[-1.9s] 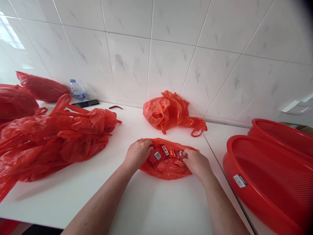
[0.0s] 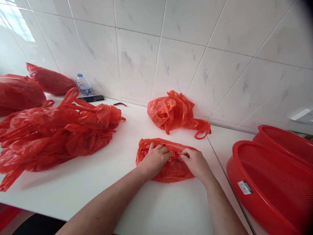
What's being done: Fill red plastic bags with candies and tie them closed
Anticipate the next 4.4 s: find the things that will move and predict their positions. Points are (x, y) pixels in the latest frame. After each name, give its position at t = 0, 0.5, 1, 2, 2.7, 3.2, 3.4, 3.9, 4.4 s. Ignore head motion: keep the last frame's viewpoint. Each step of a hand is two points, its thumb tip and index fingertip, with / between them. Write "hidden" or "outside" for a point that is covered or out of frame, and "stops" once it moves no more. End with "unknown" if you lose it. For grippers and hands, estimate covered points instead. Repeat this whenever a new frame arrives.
red packet with gold characters: (145, 153) (145, 153) (156, 160) hidden hidden hidden hidden hidden hidden
small red candy with yellow lettering: (174, 155) (173, 155) (173, 154) (174, 152) (172, 154) (172, 155) (173, 155) (171, 151) (168, 148)
right hand: (182, 155)/(183, 159) (178, 153)/(176, 153) (175, 154)/(169, 152) (179, 148)/(174, 146) (180, 147)/(176, 146) (177, 149)/(177, 154) (177, 149)/(178, 155) (181, 148)/(177, 155) (175, 169)/(170, 161)

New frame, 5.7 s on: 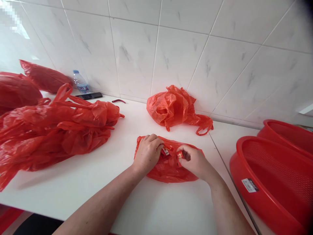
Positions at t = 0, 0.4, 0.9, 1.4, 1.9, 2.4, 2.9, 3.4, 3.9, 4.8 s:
red packet with gold characters: hidden hidden hidden hidden hidden (146, 151) (146, 151) (156, 158) (157, 155) (163, 155)
red candy packet with white picture: (182, 156) (177, 159) (182, 162) (182, 163) (181, 158) (185, 157) (188, 157) (192, 158) hidden hidden
left hand: (160, 144)/(164, 147) (159, 144)/(164, 147) (159, 144)/(163, 147) (160, 144)/(164, 148) (159, 144)/(162, 148) (169, 155)/(172, 159) (151, 139)/(156, 136) (155, 149)/(155, 148) (154, 143)/(158, 143) (162, 141)/(161, 149)
right hand: (182, 155)/(179, 152) (176, 162)/(170, 155) (186, 166)/(182, 164) (181, 159)/(184, 165) (181, 161)/(186, 163) (182, 149)/(183, 153) (171, 154)/(174, 152) (169, 153)/(170, 157) (176, 148)/(172, 143) (169, 154)/(176, 161)

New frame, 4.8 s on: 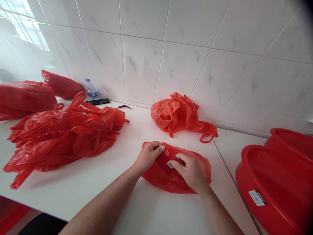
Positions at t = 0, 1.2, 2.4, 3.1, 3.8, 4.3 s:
red packet with gold characters: (167, 161) (175, 149) (168, 157) (171, 157) (171, 162) (169, 159)
left hand: (166, 146)/(165, 155) (166, 145)/(166, 146) (166, 144)/(167, 149) (167, 146)/(166, 146) (169, 148)/(169, 149) (164, 146)/(163, 151)
right hand: (173, 160)/(180, 168) (181, 156)/(180, 153) (180, 154)/(181, 162) (183, 153)/(186, 162) (180, 154)/(179, 160) (180, 152)/(176, 158)

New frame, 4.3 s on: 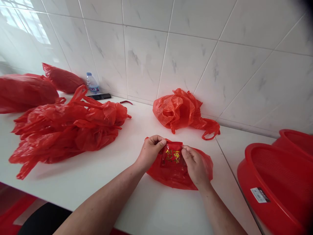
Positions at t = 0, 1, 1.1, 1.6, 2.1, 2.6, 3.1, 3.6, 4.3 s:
red packet with gold characters: (172, 155) (173, 163) (173, 159) (165, 160) (164, 156) (165, 159) stops
left hand: (167, 141)/(165, 146) (173, 150)/(171, 154) (169, 147)/(169, 151) (159, 147)/(164, 147) (156, 143)/(165, 137) (160, 144)/(169, 141) (166, 148)/(171, 149) (170, 145)/(173, 143) (171, 150)/(172, 154)
right hand: (183, 148)/(178, 153) (183, 149)/(181, 155) (187, 147)/(182, 150) (178, 153)/(177, 154) (179, 154)/(177, 151) (182, 149)/(180, 150) (184, 148)/(180, 147) (182, 151)/(182, 156) (180, 152)/(183, 161)

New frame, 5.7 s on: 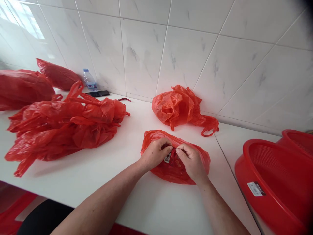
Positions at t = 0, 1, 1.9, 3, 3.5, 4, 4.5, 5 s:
small red candy packet with white label: (169, 155) (169, 154) (174, 153) (176, 153) (177, 152) (176, 147) (175, 151) (181, 153)
left hand: (171, 147)/(171, 151) (170, 147)/(171, 151) (170, 152)/(173, 155) (172, 151)/(175, 154) (174, 151)/(177, 151) (166, 142)/(169, 140) (162, 137)/(165, 135) (155, 128)/(157, 122)
right hand: (178, 149)/(180, 157) (177, 149)/(177, 154) (180, 147)/(179, 155) (178, 149)/(180, 155) (180, 148)/(183, 154) (178, 148)/(177, 147) (178, 148)/(177, 146) (169, 155)/(166, 145)

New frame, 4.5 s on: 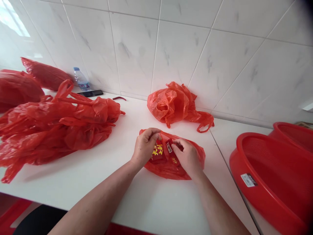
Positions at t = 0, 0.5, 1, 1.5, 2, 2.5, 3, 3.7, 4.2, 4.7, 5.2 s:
red packet with gold characters: (157, 151) (159, 151) (157, 150) (169, 149) (164, 147) (171, 146) (165, 148) (160, 148) (160, 152) (160, 153) (163, 151)
small red candy packet with white label: (170, 148) (175, 150) (177, 140) (177, 140) (177, 140) (177, 140) (177, 140) (177, 140) (177, 140) hidden hidden
left hand: (158, 135)/(161, 133) (150, 126)/(152, 120) (147, 138)/(145, 125) (142, 136)/(141, 123) (151, 144)/(146, 128) (143, 142)/(145, 129) (146, 139)/(146, 130) (146, 137)/(146, 129) (145, 136)/(146, 129) (146, 136)/(146, 129) (147, 143)/(149, 131)
right hand: (174, 145)/(173, 143) (165, 152)/(162, 142) (157, 160)/(156, 144) (175, 144)/(173, 141) (166, 151)/(166, 140) (170, 148)/(173, 138) (165, 151)/(161, 140) (170, 147)/(168, 141) (160, 159)/(158, 145) (161, 157)/(160, 147) (167, 155)/(162, 145)

